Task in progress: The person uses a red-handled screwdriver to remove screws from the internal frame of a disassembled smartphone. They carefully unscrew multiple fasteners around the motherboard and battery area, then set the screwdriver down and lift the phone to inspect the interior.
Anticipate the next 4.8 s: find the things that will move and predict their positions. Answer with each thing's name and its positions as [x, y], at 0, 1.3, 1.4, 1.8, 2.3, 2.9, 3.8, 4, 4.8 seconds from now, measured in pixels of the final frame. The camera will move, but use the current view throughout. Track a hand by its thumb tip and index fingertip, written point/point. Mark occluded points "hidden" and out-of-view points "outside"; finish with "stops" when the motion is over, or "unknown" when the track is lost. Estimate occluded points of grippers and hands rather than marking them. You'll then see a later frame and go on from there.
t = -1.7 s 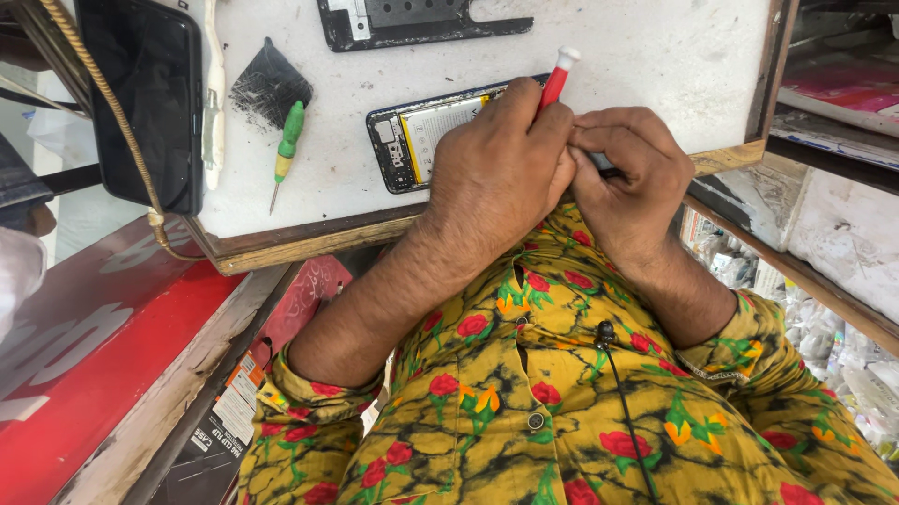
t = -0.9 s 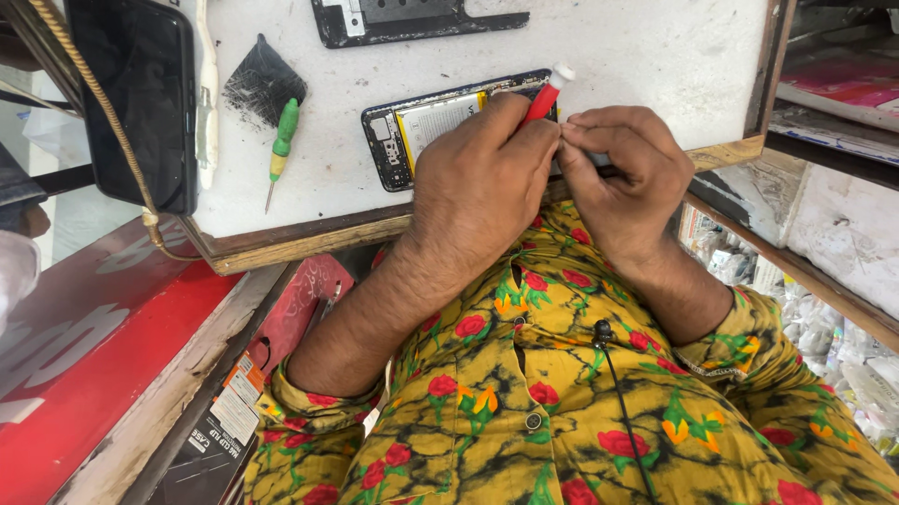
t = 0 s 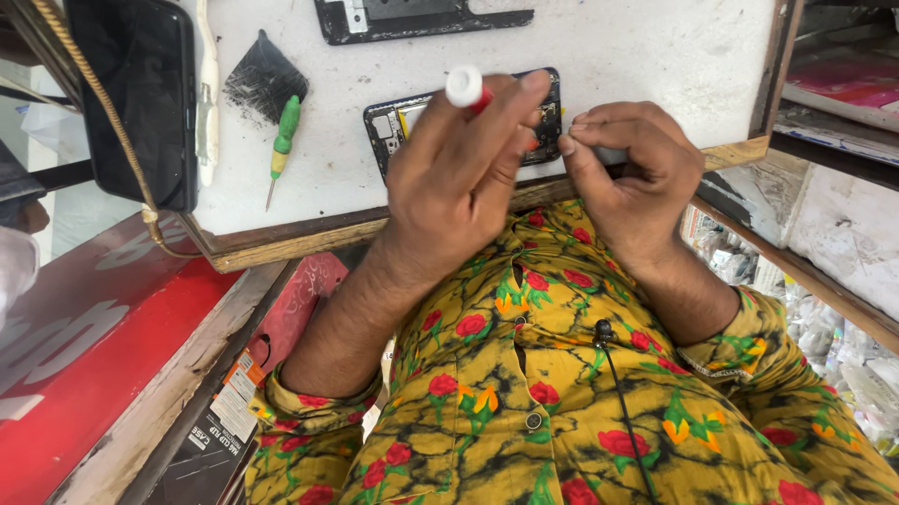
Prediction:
red-handled screwdriver: [480, 101] [508, 132] [507, 131] [492, 109] [523, 84] [558, 70] [585, 85] [582, 85] [524, 65]
left hand: [519, 128]/[524, 78] [552, 141]/[489, 54] [551, 138]/[489, 51] [540, 111]/[471, 34] [553, 88]/[522, 42] [559, 116]/[636, 69] [582, 122]/[645, 76] [589, 117]/[661, 69] [541, 77]/[566, 27]
right hand: [566, 136]/[582, 133] [565, 142]/[581, 135] [564, 141]/[580, 134] [568, 129]/[585, 99] [555, 134]/[551, 110] [558, 142]/[557, 108] [562, 149]/[561, 117] [564, 156]/[562, 124] [560, 144]/[552, 123]

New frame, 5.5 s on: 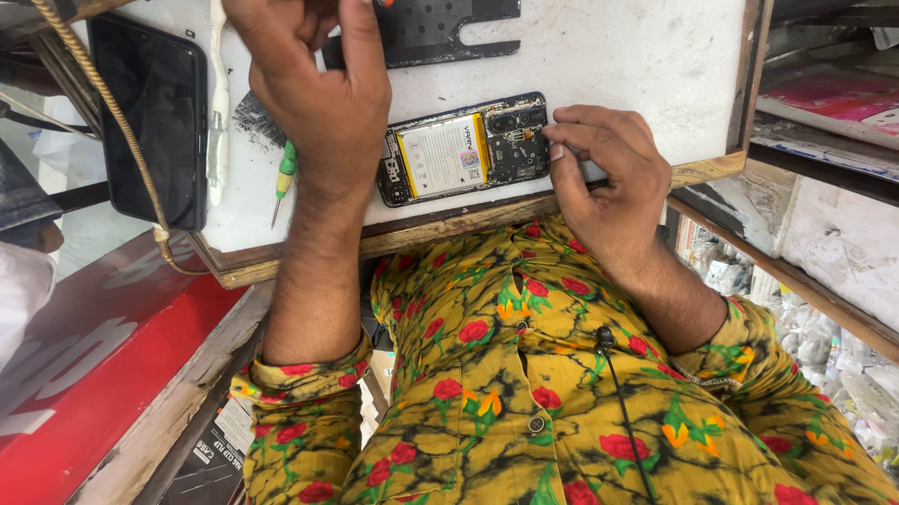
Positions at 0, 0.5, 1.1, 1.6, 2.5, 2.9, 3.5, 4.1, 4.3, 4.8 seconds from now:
red-handled screwdriver: [491, 96] [472, 104] [487, 125] [504, 146] [457, 101] [453, 99] [463, 135] [488, 134] [451, 130] [452, 133]
left hand: outside [518, 116]/[437, 41] [531, 137]/[462, 64] [543, 153]/[488, 104] [502, 101]/[441, 40] [497, 95]/[437, 44] [507, 132]/[453, 98] [528, 137]/[480, 97] [497, 126]/[440, 83] [492, 129]/[437, 90]
right hand: [561, 142]/[553, 130] [538, 154]/[555, 126] [540, 151]/[554, 143] [539, 154]/[554, 134] [592, 138]/[577, 117] stops

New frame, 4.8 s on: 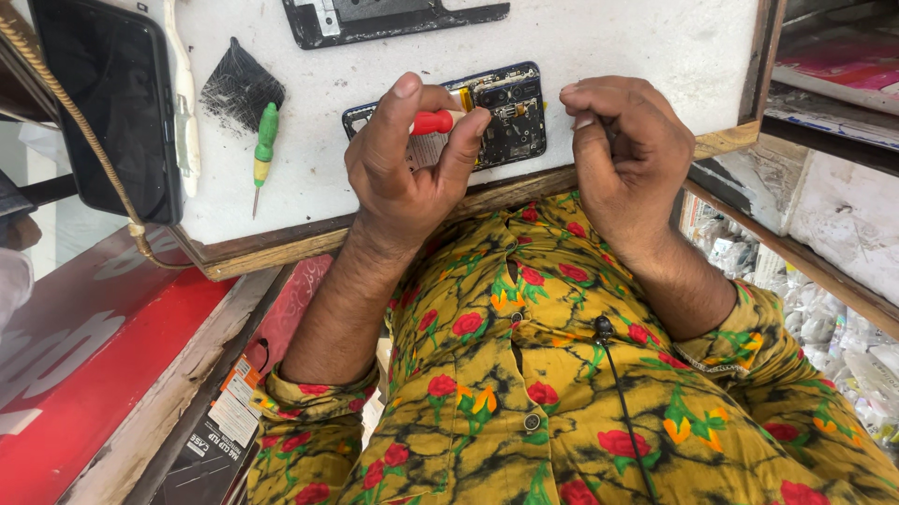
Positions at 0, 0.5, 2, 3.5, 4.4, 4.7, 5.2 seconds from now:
red-handled screwdriver: [437, 122] [436, 122] [512, 125] [415, 132] [395, 86] [390, 75] [393, 76]
left hand: [483, 115]/[416, 75] [484, 112]/[413, 76] [516, 143]/[570, 125] [455, 130]/[373, 91] [450, 88]/[342, 32] [442, 72]/[335, 11] [442, 79]/[342, 11]
right hand: [594, 115]/[574, 101] [593, 116]/[573, 99] [591, 115]/[569, 106] [591, 120]/[568, 109] [591, 120]/[569, 112] [592, 124]/[567, 118] [593, 124]/[567, 119]

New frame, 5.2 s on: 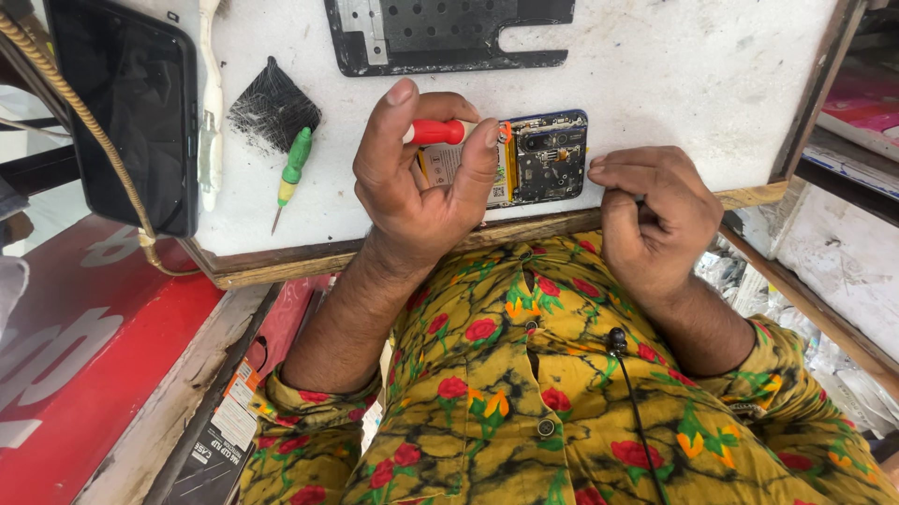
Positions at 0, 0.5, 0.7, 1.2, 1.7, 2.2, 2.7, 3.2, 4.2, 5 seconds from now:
red-handled screwdriver: [447, 132] [422, 118] [421, 112] [430, 109] [437, 114] [440, 120] [493, 102] [491, 99] [312, 161] [348, 153]
left hand: [490, 130]/[410, 74] [466, 117]/[366, 80] [458, 116]/[358, 74] [461, 112]/[369, 77] [473, 118]/[380, 72] [474, 120]/[395, 74] [536, 106]/[458, 38] [532, 102]/[460, 37] [353, 142]/[181, 150] [6, 113]/outside
right hand: [629, 180]/[604, 174] [628, 177]/[604, 168] [633, 177]/[607, 170] [632, 172]/[613, 163] [634, 171]/[620, 166] [631, 172]/[615, 166] [633, 171]/[619, 170] [632, 173]/[614, 165] [613, 169]/[614, 149] [621, 168]/[613, 160]

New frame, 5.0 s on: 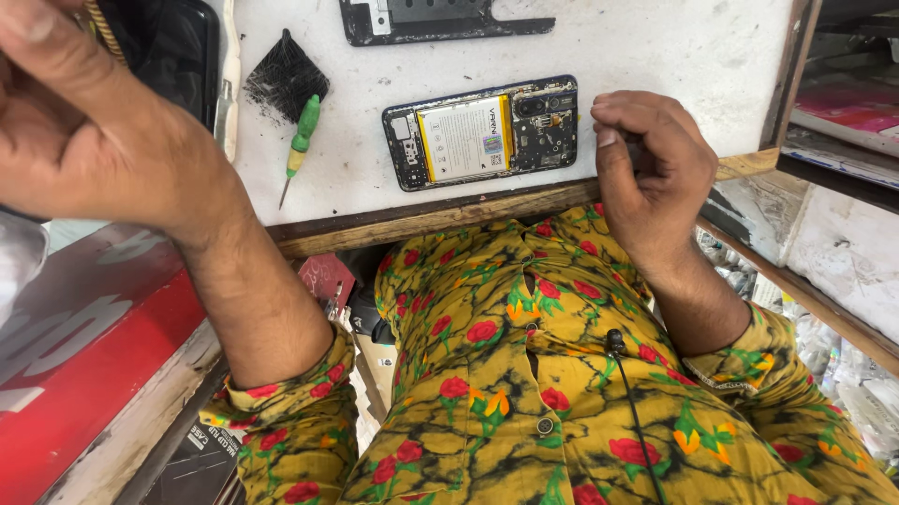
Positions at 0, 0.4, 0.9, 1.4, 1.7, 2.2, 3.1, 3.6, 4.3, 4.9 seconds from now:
red-handled screwdriver: [345, 78] [362, 74] [360, 37] [362, 60] [439, 138] [487, 126] [514, 120] [575, 157] [615, 138] [618, 139]
left hand: [36, 16]/[7, 27] [399, 85]/[296, 41] [390, 33]/outside [402, 66]/[294, 24] [468, 147]/[398, 103] [508, 140]/[457, 86] [535, 132]/[496, 78] [594, 158]/[637, 146] [572, 171]/[642, 158] [588, 171]/[653, 161]
right hand: [609, 120]/[601, 110] [605, 120]/[594, 111] [607, 121]/[595, 117] [604, 116]/[592, 109] [583, 131]/[578, 111] [575, 135]/[574, 103] [574, 129]/[575, 98] [608, 112]/[595, 91] [611, 123]/[604, 98] [611, 131]/[598, 103]

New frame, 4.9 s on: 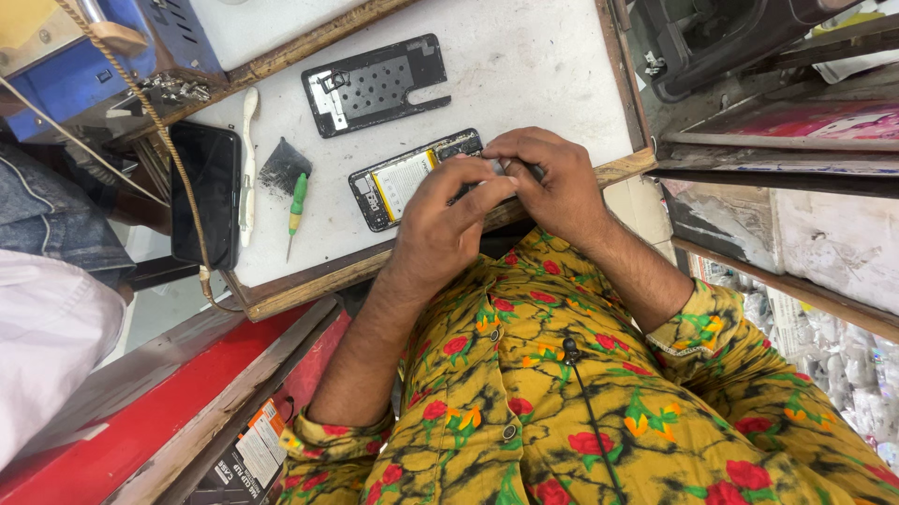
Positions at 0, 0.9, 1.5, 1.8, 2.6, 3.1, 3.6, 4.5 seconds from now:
red-handled screwdriver: [496, 167] [453, 180] [461, 178] [463, 177] [479, 182] [487, 186] [491, 183] [379, 185]
left hand: [490, 197]/[517, 175] [471, 186]/[444, 153] [475, 184]/[454, 157] [476, 183]/[457, 157] [484, 196]/[503, 173] [494, 201]/[524, 184] [491, 202]/[516, 181] [403, 191]/[345, 149]
right hand: [512, 168]/[493, 150] [509, 157]/[490, 147] [507, 155]/[489, 147] [508, 156]/[489, 148] [509, 158]/[490, 148] [510, 159]/[491, 147] [508, 159]/[493, 143] [501, 182]/[488, 158]

